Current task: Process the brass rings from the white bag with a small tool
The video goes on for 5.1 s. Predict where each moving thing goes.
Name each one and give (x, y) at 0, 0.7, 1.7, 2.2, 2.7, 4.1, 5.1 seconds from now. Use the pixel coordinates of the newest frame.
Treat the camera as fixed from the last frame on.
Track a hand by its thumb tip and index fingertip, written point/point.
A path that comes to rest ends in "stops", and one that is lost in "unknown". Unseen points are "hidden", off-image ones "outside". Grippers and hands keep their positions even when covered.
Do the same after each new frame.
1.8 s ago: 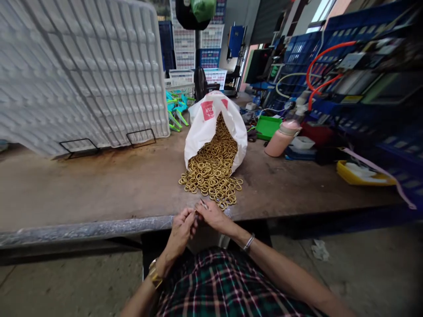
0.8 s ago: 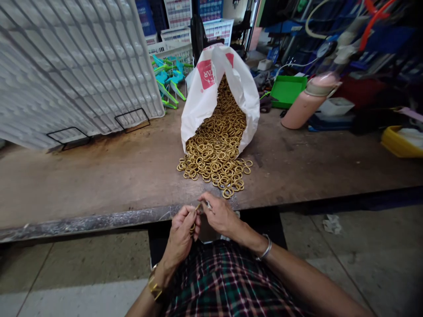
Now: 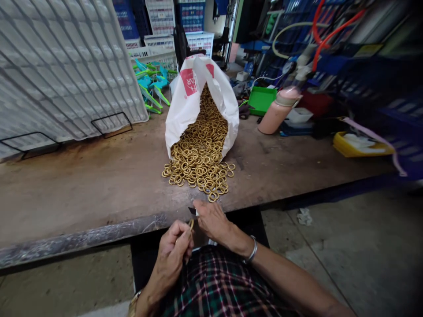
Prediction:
small trimming knife: (194, 211) (205, 196) (195, 189) (191, 196) (189, 198) (185, 202) (186, 203)
bunch of brass rings: (190, 231) (176, 233) hidden hidden hidden hidden (169, 228)
brass ring: (212, 197) (203, 195) (184, 203) (179, 203) (179, 205) (179, 211) (174, 210)
left hand: (189, 225)/(189, 236) (179, 216)/(180, 217) (180, 205)/(183, 199) (177, 205)/(181, 204) (180, 205)/(182, 210) (180, 214)/(180, 219) (173, 207)/(173, 209)
right hand: (200, 216)/(194, 212) (205, 199)/(205, 191) (184, 198)/(187, 196) (183, 194)/(182, 198) (181, 198)/(184, 206) (190, 207)/(185, 204) (179, 202)/(177, 204)

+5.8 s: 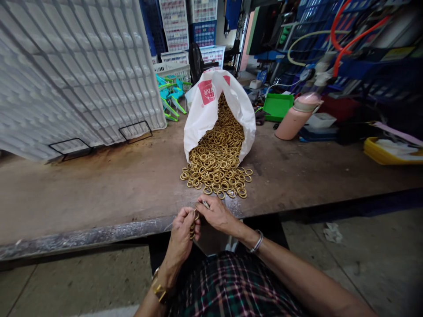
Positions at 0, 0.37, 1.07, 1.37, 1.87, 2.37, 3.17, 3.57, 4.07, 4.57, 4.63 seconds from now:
small trimming knife: (205, 203) (202, 210) (201, 214) (203, 204) (205, 196) (208, 197) (208, 195) (205, 200) (207, 199) (201, 212) (201, 212)
bunch of brass rings: (192, 231) (192, 229) (194, 226) (190, 235) (183, 228) (189, 224) (192, 226) (193, 227) (190, 229) stops
brass ring: (208, 190) (208, 190) (208, 190) (208, 190) (202, 195) (196, 200) (197, 206) (196, 209) stops
left hand: (195, 211)/(195, 216) (193, 210)/(193, 214) (195, 213)/(195, 218) (192, 216)/(192, 221) (185, 212)/(187, 210) (192, 204)/(191, 201) (197, 207)/(200, 211) (196, 208)/(198, 215) stops
right hand: (197, 203)/(198, 210) (205, 212)/(200, 210) (205, 214)/(200, 212) (211, 206)/(205, 200) (214, 196)/(208, 194) (199, 199)/(201, 204) (198, 199)/(201, 206) (198, 202)/(200, 208) (199, 200)/(198, 207) (206, 213)/(200, 210) (206, 212)/(200, 210)

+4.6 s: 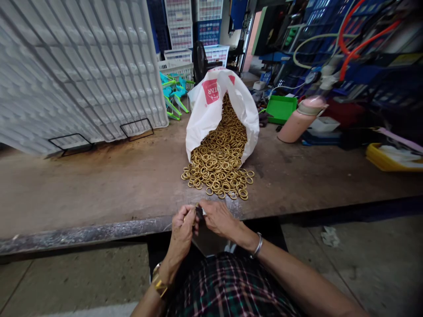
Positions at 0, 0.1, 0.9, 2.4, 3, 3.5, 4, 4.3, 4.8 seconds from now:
small trimming knife: (202, 212) (202, 212) (195, 186) (205, 198) (204, 203) (200, 208) (195, 190) (196, 191) (207, 193)
bunch of brass rings: (189, 228) (189, 228) (186, 226) (192, 222) (188, 227) (189, 227) (181, 226) (180, 224) (187, 220)
brass ring: (196, 210) (196, 210) (190, 216) hidden hidden hidden hidden hidden hidden
brass ring: hidden hidden hidden (197, 205) (194, 203) (195, 209) (186, 214) (186, 213) hidden
brass ring: hidden hidden hidden (198, 186) (198, 186) (198, 186) (196, 192) (194, 195) (192, 203)
left hand: (195, 208)/(197, 215) (195, 208)/(196, 216) (191, 213)/(191, 209) (196, 207)/(198, 212) (192, 208)/(192, 211) (193, 211)/(194, 215) (186, 208)/(187, 211) (183, 208)/(186, 207) (190, 202)/(192, 199)
right hand: (206, 213)/(200, 211) (206, 213)/(201, 210) (199, 189)/(198, 182) (196, 201)/(199, 208) (203, 204)/(197, 204) (205, 208)/(200, 207) (202, 189)/(200, 188) (203, 190)/(201, 188) (195, 197)/(198, 203)

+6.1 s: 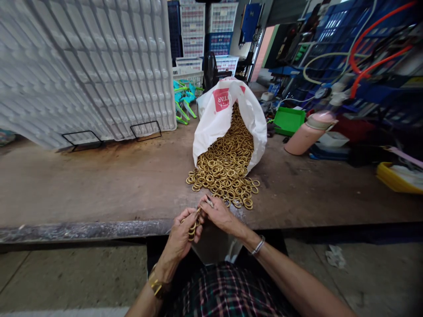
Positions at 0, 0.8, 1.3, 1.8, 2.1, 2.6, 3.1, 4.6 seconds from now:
small trimming knife: (210, 202) (223, 203) (216, 201) (218, 203) (221, 203) (221, 199) (220, 203) (211, 221)
bunch of brass rings: (192, 232) (194, 259) hidden hidden hidden hidden hidden hidden
brass ring: (199, 211) (200, 248) hidden hidden hidden hidden hidden hidden
brass ring: hidden (214, 199) (214, 199) (213, 203) (213, 204) (210, 211) (207, 213) (207, 217)
left hand: (197, 212)/(199, 217) (202, 243)/(200, 252) (203, 226)/(205, 221) unknown
right hand: (201, 203)/(201, 210) (222, 205)/(218, 197) (219, 202)/(218, 196) (223, 206)/(216, 198) (221, 206)/(214, 198) (213, 209)/(211, 208) (209, 207)/(211, 213) (214, 225)/(207, 223)

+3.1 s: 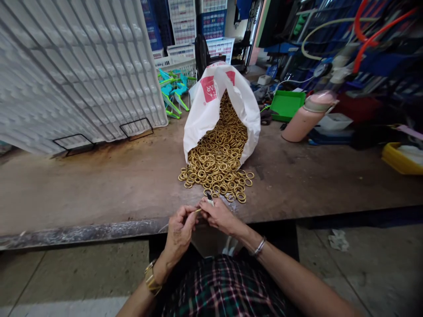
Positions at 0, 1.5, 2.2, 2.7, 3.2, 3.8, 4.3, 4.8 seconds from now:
small trimming knife: (210, 200) (203, 218) (203, 209) (207, 201) (208, 204) (205, 208) (206, 205) (201, 213)
brass ring: (198, 210) (199, 214) (195, 224) (185, 225) hidden hidden hidden hidden
brass ring: (208, 193) (208, 193) (208, 193) (200, 198) (197, 207) (189, 219) (192, 218) (193, 214)
left hand: (196, 212)/(198, 214) (196, 215)/(199, 222) (194, 224)/(196, 231) (185, 217)/(187, 218) (192, 210)/(193, 209) (196, 213)/(198, 219) (195, 213)/(196, 219) (194, 212)/(193, 218)
right hand: (198, 204)/(201, 210) (206, 221)/(199, 220) (210, 212)/(204, 209) (209, 203)/(209, 197) (209, 205)/(206, 201) (196, 208)/(199, 214) (198, 206)/(198, 213) (204, 217)/(199, 216)

